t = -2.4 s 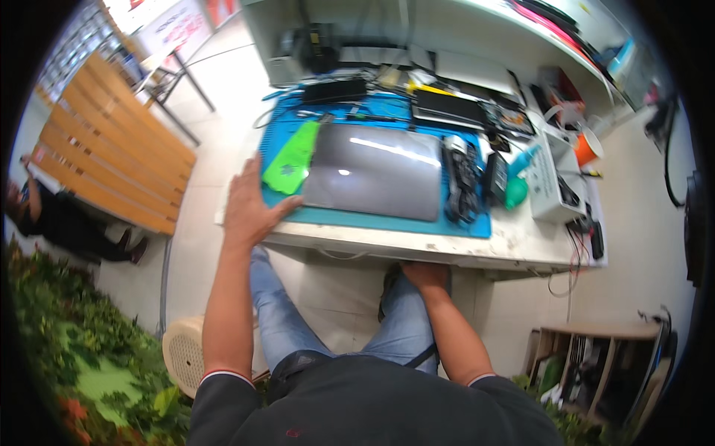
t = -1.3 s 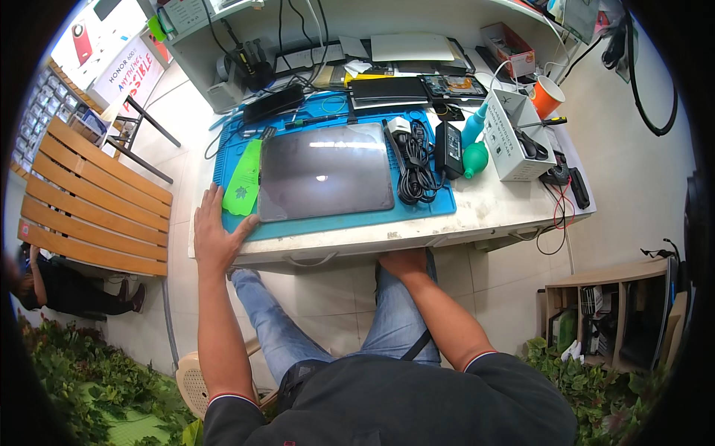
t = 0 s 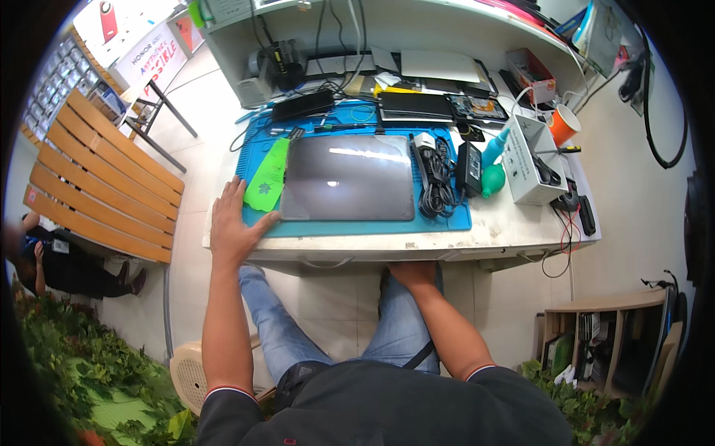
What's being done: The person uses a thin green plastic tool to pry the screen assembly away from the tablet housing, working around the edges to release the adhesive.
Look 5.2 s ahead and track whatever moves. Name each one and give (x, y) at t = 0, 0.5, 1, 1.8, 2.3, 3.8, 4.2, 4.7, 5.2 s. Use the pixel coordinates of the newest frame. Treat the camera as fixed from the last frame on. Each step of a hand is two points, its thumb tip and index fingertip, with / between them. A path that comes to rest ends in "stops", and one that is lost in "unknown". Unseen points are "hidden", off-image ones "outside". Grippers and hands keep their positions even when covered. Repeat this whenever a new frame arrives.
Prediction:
thin green plastic pry card: (268, 176) (268, 176) (268, 176) (268, 176) (268, 176) (273, 189) (271, 186) (255, 192) (248, 214)
left hand: (276, 214)/(242, 182) (283, 212)/(244, 180) (280, 207)/(244, 178) (270, 233)/(239, 196) (278, 218)/(242, 184) (292, 158)/(279, 164) (292, 158)/(285, 163) (279, 173)/(275, 173) (266, 195)/(263, 195)
right hand: (388, 252)/(400, 232) (389, 251)/(400, 233) (383, 275)/(395, 251) (348, 383)/(354, 380) (357, 342)/(357, 339) (308, 145)/(322, 135) (297, 140)/(318, 142) (276, 148)/(320, 145) (286, 148)/(316, 140)

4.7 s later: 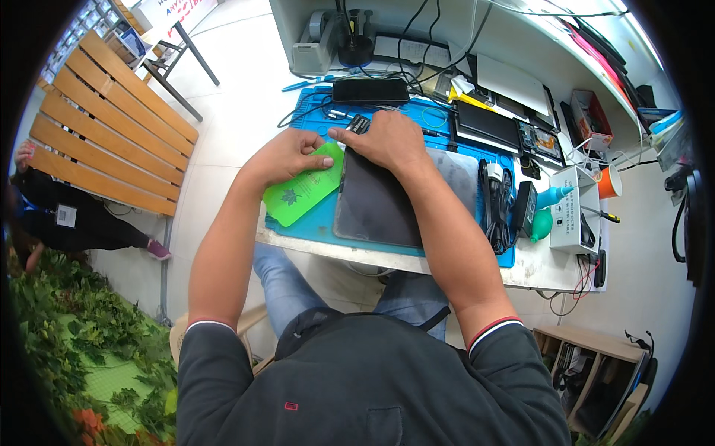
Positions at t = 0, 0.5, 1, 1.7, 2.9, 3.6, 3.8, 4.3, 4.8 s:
thin green plastic pry card: (304, 184) (293, 210) (292, 215) (294, 216) (292, 219) (295, 222) (292, 219) (298, 210) (293, 225)
left hand: (332, 165)/(324, 161) (315, 187)/(307, 183) (316, 195)/(309, 188) (318, 195)/(312, 190) (317, 199)/(310, 196) (318, 202)/(315, 195) (318, 199)/(314, 193) (325, 185)/(318, 185) (318, 201)/(312, 201)

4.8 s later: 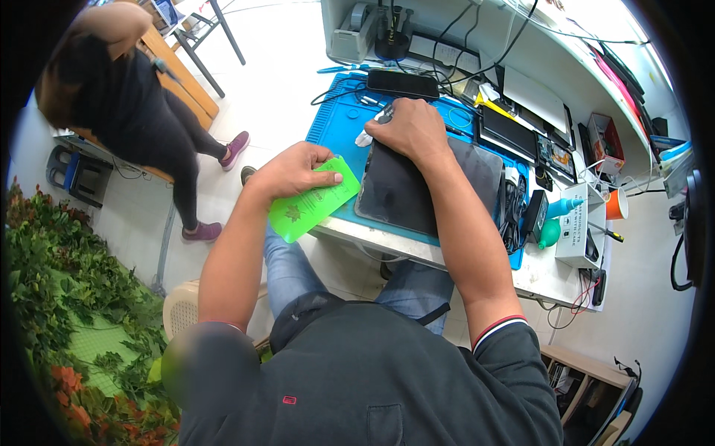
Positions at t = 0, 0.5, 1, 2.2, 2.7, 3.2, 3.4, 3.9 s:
thin green plastic pry card: (314, 198) (318, 205) (331, 195) (326, 197) (322, 190) stops
left hand: (341, 180)/(334, 180) (351, 184)/(343, 181) (372, 175)/(358, 166) (355, 182)/(356, 154) (353, 174)/(354, 146) (343, 150)/(325, 125) (366, 228)/(362, 216) (343, 233)/(365, 219)
right hand: (373, 125)/(398, 120) (374, 126)/(398, 122) (384, 124)/(407, 120) (376, 123)/(387, 122) (374, 122)/(386, 120) (372, 123)/(387, 122) (368, 124)/(387, 123) (358, 130)/(366, 122)

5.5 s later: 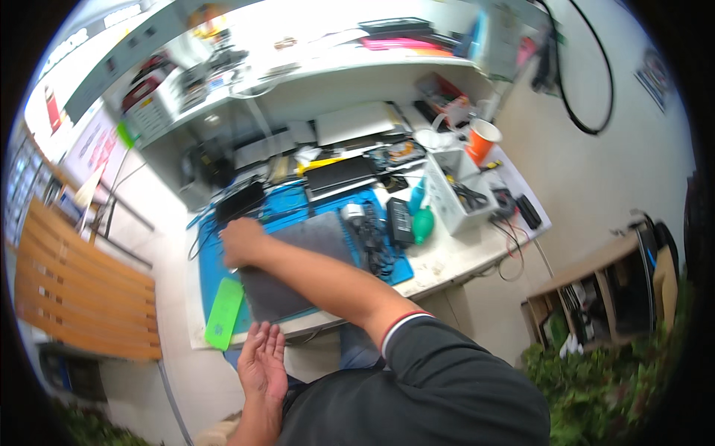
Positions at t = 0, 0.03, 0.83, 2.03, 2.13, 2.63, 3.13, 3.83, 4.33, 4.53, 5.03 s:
dark gray tablet: (293, 279) (293, 279) (293, 279) (284, 271) (279, 269) (248, 235) (267, 235) (256, 251) stops
left hand: (257, 335)/(257, 323) (258, 336)/(257, 325) (275, 329)/(267, 324) (279, 315)/(287, 314) (270, 311)/(279, 308) (209, 265)/(212, 255) (219, 257)/(215, 249) (213, 264)/(208, 251) (218, 267)/(209, 248) (220, 268)/(212, 250) (208, 264)/(200, 246)
right hand: (233, 257)/(234, 247) (234, 256)/(235, 246) (236, 258)/(241, 247) (221, 245)/(233, 238) (217, 235)/(228, 228) (240, 143)/(243, 150) (295, 154)/(301, 168) (259, 191)/(271, 194) (232, 215)/(252, 209) (232, 220)/(256, 212) (233, 224)/(257, 214)

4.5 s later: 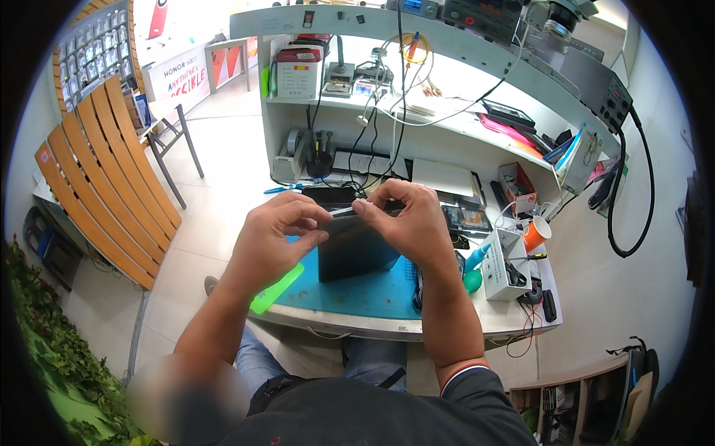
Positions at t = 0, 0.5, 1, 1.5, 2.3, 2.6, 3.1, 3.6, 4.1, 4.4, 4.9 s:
dark gray tablet: (356, 243) (352, 243) (350, 243) (356, 247) (369, 269) (371, 277) (370, 279) (367, 264) (367, 249) (370, 243) (372, 245)
left hand: (325, 239)/(328, 221) (313, 231)/(316, 213) (317, 227)/(319, 212) (315, 240)/(318, 226) (314, 287)/(328, 280) (322, 295)/(335, 285) (320, 298)/(329, 291) (320, 282)/(325, 274) (317, 263)/(330, 252) (315, 259)/(345, 247) (323, 259)/(348, 247)
right hand: (358, 206)/(376, 211) (360, 210)/(379, 213) (358, 208)/(380, 211) (369, 220)/(384, 223) (400, 262)/(415, 265) (398, 271)/(417, 273) (397, 270)/(418, 275) (394, 256)/(416, 260) (388, 239)/(412, 246) (387, 231)/(409, 239) (385, 229)/(411, 237)

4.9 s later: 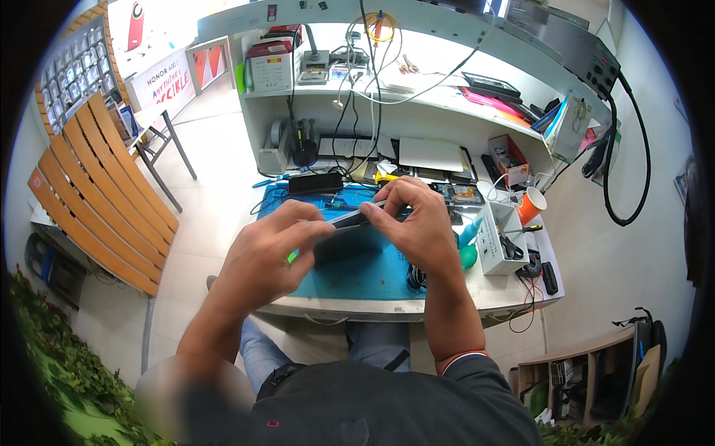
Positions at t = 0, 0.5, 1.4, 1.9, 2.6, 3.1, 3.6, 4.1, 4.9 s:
thin green plastic pry card: (293, 258) (293, 258) (261, 275) (222, 225) (204, 214) (221, 254) (236, 309) (252, 254) (320, 180)
dark gray tablet: (353, 226) (351, 232) (348, 239) (350, 241) (351, 230) (357, 234) (359, 253) (351, 228) (351, 224)
left hand: (306, 245)/(329, 231) (311, 232)/(315, 217) (270, 285)/(257, 256) (220, 227)/(222, 214) (214, 221)/(211, 208) (244, 251)/(256, 229) (262, 294)/(258, 279) (284, 242)/(274, 224) (310, 219)/(311, 201)
right hand: (366, 209)/(393, 215) (359, 196)/(387, 203) (368, 222)/(391, 228) (369, 224)/(394, 229) (385, 199)/(395, 199) (407, 224)/(404, 212) (413, 250)/(409, 236) (399, 211)/(395, 203) (390, 203)/(388, 188)

